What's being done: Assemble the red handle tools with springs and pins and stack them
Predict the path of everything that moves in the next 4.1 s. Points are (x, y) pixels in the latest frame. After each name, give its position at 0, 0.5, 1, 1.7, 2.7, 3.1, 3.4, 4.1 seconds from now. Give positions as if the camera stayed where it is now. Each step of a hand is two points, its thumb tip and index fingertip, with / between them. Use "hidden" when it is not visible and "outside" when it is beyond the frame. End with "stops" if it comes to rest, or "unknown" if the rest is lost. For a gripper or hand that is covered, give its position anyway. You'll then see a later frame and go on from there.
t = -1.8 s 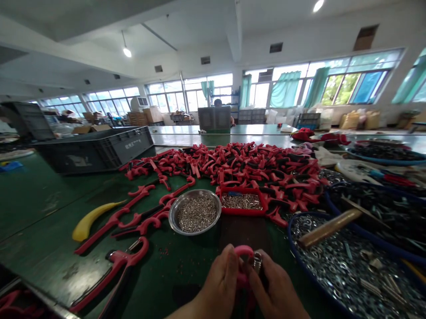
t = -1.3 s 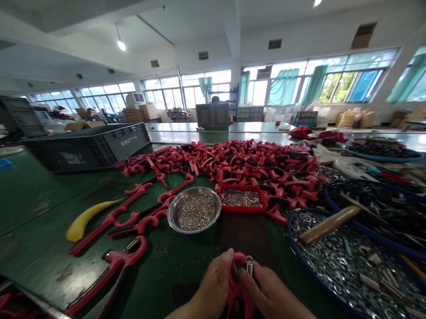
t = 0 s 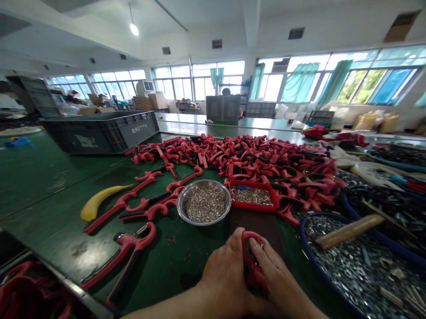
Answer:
red and black plier-style tool with spring: (252, 261) (258, 242) (251, 241) stops
left hand: outside/(239, 229) (265, 277)/(260, 216) (244, 193)/(243, 191) (248, 190)/(244, 189) (261, 231)/(252, 225) (261, 239)/(251, 233) (268, 282)/(258, 237) (265, 279)/(256, 229)
right hand: (250, 244)/(245, 238) (263, 224)/(263, 235) (260, 194)/(261, 190) (259, 195)/(263, 195) (289, 239)/(280, 235) (282, 231)/(277, 229) (275, 229)/(272, 232) (275, 238)/(268, 232)

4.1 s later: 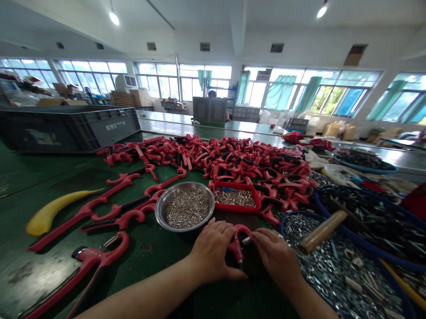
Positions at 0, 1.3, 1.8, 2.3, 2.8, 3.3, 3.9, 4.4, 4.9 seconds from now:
wooden-handled hammer: (325, 230) hidden hidden hidden (336, 255) stops
blue-handled awl: (228, 189) (228, 189) (228, 189) (228, 189) (228, 189) (228, 189) (228, 189) (258, 215) (263, 225)
left hand: (247, 283)/(240, 231) (253, 283)/(243, 225) (249, 287)/(241, 230) (229, 260)/(245, 247) (231, 238)/(225, 241) (231, 238)/(230, 222) (231, 238)/(229, 222) (229, 237)/(223, 218) (229, 239)/(224, 219)

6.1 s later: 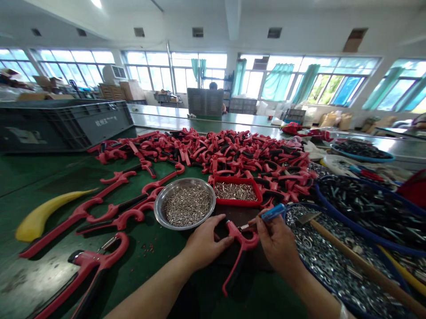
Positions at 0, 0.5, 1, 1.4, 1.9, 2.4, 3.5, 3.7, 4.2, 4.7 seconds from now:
blue-handled awl: (270, 214) (250, 224) (262, 194) (251, 175) (243, 176) stops
left hand: (232, 238)/(224, 215) (232, 237)/(224, 215) (233, 237)/(225, 216) (226, 227)/(221, 212) (195, 208)/(195, 207) (190, 207)/(191, 207) (204, 205)/(206, 206) (229, 232)/(230, 232) (237, 231)/(238, 233) (245, 229)/(238, 235)
right hand: (256, 218)/(257, 217) (244, 226)/(242, 222) (255, 198)/(254, 200) (249, 181)/(252, 178) (201, 204)/(202, 198) (198, 201)/(200, 198) (254, 222)/(249, 224) (255, 223)/(251, 227) (255, 225)/(249, 225) (239, 230)/(236, 224)

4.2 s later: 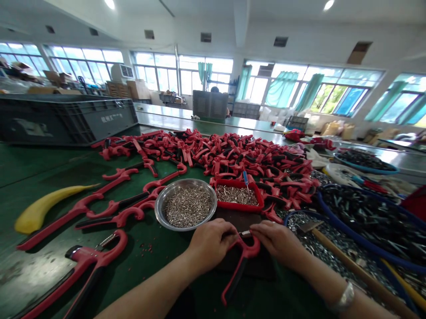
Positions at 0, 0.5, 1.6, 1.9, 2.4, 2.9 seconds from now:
red and black plier-style tool with spring: (246, 250) (244, 253) (240, 244) (239, 243) (237, 243) (244, 243)
left hand: (238, 234)/(239, 236) (248, 233)/(240, 238) (233, 231)/(235, 232) (230, 232)/(232, 234) (231, 233)/(230, 236) (239, 233)/(239, 234)
right hand: (257, 230)/(251, 229) (241, 233)/(238, 227) (245, 238)/(240, 239) (245, 238)/(240, 237) (253, 248)/(239, 237) (256, 265)/(244, 241)

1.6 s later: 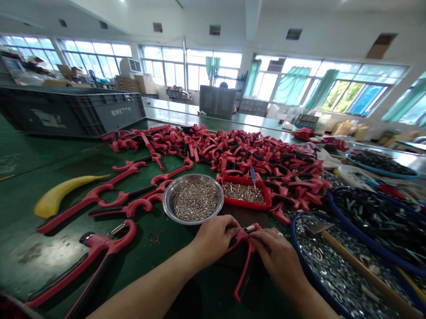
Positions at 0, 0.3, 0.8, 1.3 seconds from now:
right hand: (252, 237)/(247, 237) (253, 236)/(247, 236) (260, 248)/(245, 235) (263, 264)/(251, 239)

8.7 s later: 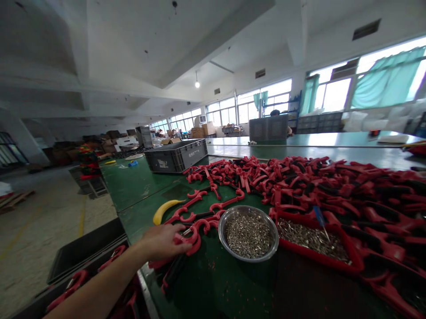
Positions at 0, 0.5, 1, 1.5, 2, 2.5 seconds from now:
single red handle half: hidden (275, 198) (247, 190) outside outside outside
left hand: (190, 243)/(189, 229) (275, 197)/(272, 193) (243, 188)/(245, 191) outside outside outside

